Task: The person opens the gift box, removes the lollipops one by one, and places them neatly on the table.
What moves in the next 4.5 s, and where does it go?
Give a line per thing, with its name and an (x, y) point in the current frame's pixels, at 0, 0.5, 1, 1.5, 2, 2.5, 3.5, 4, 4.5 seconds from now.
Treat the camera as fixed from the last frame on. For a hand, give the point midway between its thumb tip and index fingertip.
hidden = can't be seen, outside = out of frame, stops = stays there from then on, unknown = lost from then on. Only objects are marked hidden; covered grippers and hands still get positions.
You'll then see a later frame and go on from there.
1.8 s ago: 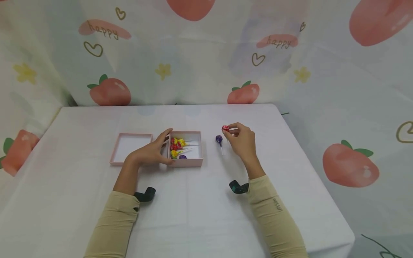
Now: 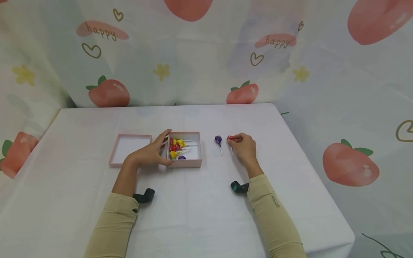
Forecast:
right hand: (238, 139) (238, 140) (239, 141) (239, 142) (238, 138) (237, 138) (237, 134) (221, 130) (205, 136)

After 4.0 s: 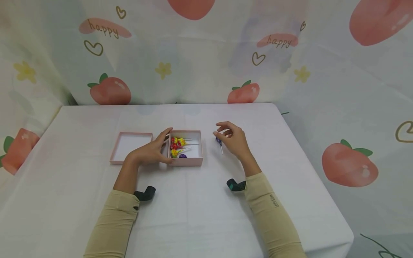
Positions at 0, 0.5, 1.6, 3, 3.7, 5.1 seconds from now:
yellow lollipop: (174, 153) (174, 153) (174, 153) (175, 144) (176, 139) (191, 133)
right hand: (222, 130) (207, 135) (183, 148) (182, 144) (183, 138) (197, 133)

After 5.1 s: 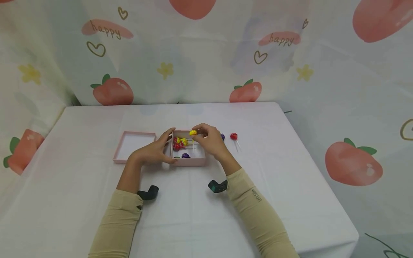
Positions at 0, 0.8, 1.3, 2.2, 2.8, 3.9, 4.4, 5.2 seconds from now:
yellow lollipop: (193, 133) (211, 130) (222, 129) (243, 134) (246, 136) stops
right hand: (199, 133) (217, 130) (229, 128) (250, 134) (253, 136) (255, 135) (254, 135) (255, 132)

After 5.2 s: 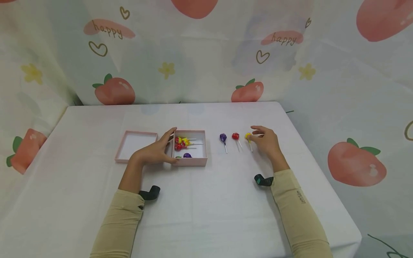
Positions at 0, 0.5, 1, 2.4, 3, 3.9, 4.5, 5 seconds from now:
right hand: (257, 132) (249, 126) (232, 126) (192, 135) (187, 140) (185, 152) (186, 151) (186, 147)

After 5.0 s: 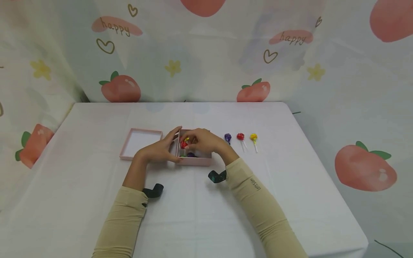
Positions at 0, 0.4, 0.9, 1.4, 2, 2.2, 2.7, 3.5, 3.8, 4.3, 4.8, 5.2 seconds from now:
red lollipop: (184, 145) (187, 139) (197, 129) (211, 127) (230, 128) (233, 128) (241, 128) (248, 131) (251, 133) (261, 134) (268, 135) (267, 136)
right hand: (191, 146) (194, 140) (203, 130) (216, 127) (235, 128) (239, 128) (247, 127) (254, 131) (257, 132) (267, 133) (274, 136) (273, 136)

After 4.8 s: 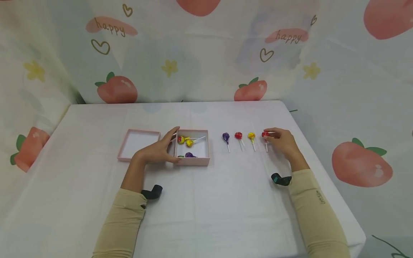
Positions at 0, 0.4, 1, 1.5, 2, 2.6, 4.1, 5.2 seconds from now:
right hand: (271, 134) (270, 135) (269, 134) (269, 134) (272, 130) (255, 122) (211, 127) (189, 135)

